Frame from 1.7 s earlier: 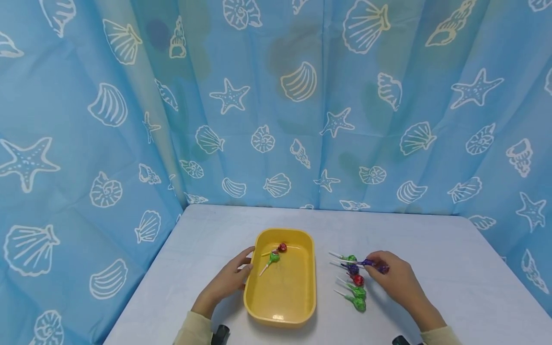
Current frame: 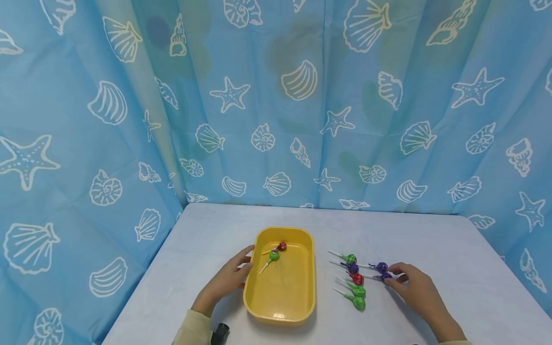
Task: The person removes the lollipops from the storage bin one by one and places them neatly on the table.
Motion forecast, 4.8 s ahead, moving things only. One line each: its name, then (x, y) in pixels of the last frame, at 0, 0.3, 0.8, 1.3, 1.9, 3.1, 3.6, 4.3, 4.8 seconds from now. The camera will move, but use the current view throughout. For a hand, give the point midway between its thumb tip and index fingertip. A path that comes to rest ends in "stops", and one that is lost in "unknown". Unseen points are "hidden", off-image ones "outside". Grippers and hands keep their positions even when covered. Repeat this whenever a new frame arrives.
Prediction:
right hand: (387, 271) (381, 263) (353, 252) (336, 248) (314, 245) (291, 245) stops

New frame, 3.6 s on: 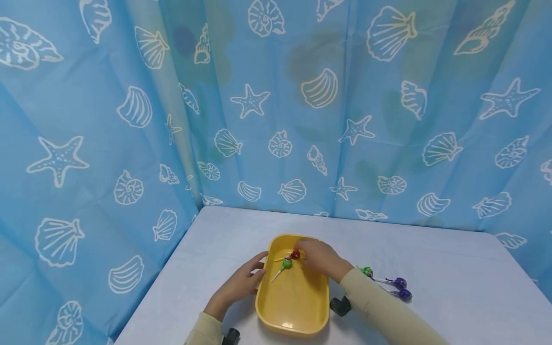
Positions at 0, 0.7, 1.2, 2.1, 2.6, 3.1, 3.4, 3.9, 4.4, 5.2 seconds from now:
red lollipop: (295, 255) (294, 255) (296, 255) (310, 249) (314, 251) (325, 255) (338, 259) (354, 265) (378, 270) (398, 290)
right hand: (301, 254) (299, 253) (302, 253) (310, 249) (315, 250) (324, 253) (336, 257) (353, 263) (375, 266) (396, 287)

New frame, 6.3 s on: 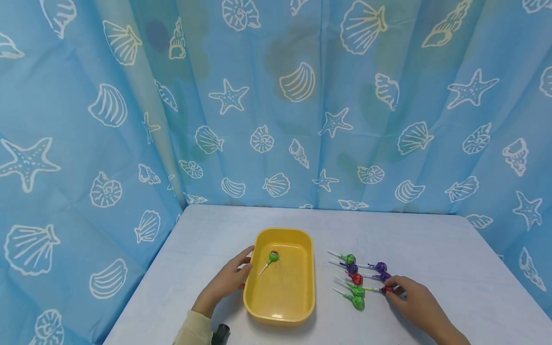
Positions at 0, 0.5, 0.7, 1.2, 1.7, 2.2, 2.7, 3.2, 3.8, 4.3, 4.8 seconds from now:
right hand: (385, 286) (386, 283) (385, 280) (373, 271) (355, 260) (335, 251) (313, 245) (295, 244) (282, 243) (280, 244) (278, 250)

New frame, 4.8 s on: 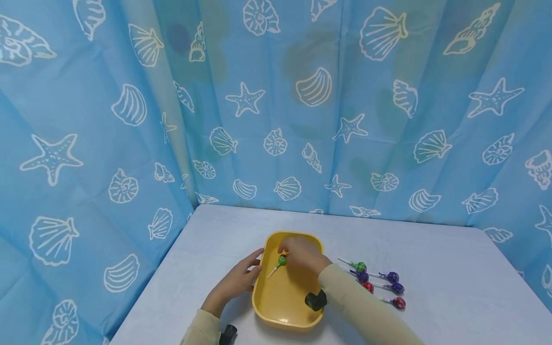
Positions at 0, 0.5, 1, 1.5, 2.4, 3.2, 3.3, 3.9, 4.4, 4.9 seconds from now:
green lollipop: (282, 261) (283, 261) (284, 257) (289, 255) (303, 256) (317, 260) (321, 259) (346, 268) (367, 280) (385, 294)
right hand: (287, 254) (287, 257) (288, 256) (293, 254) (307, 256) (319, 258) (322, 258) (347, 265) (367, 276) (386, 290)

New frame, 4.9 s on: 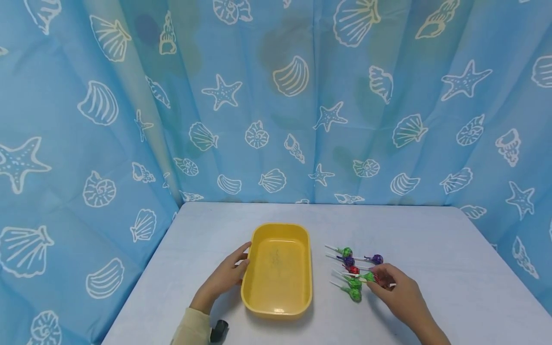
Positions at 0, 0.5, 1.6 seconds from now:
green lollipop: (368, 277) (380, 289) (386, 294)
right hand: (369, 273) (380, 285) (385, 292)

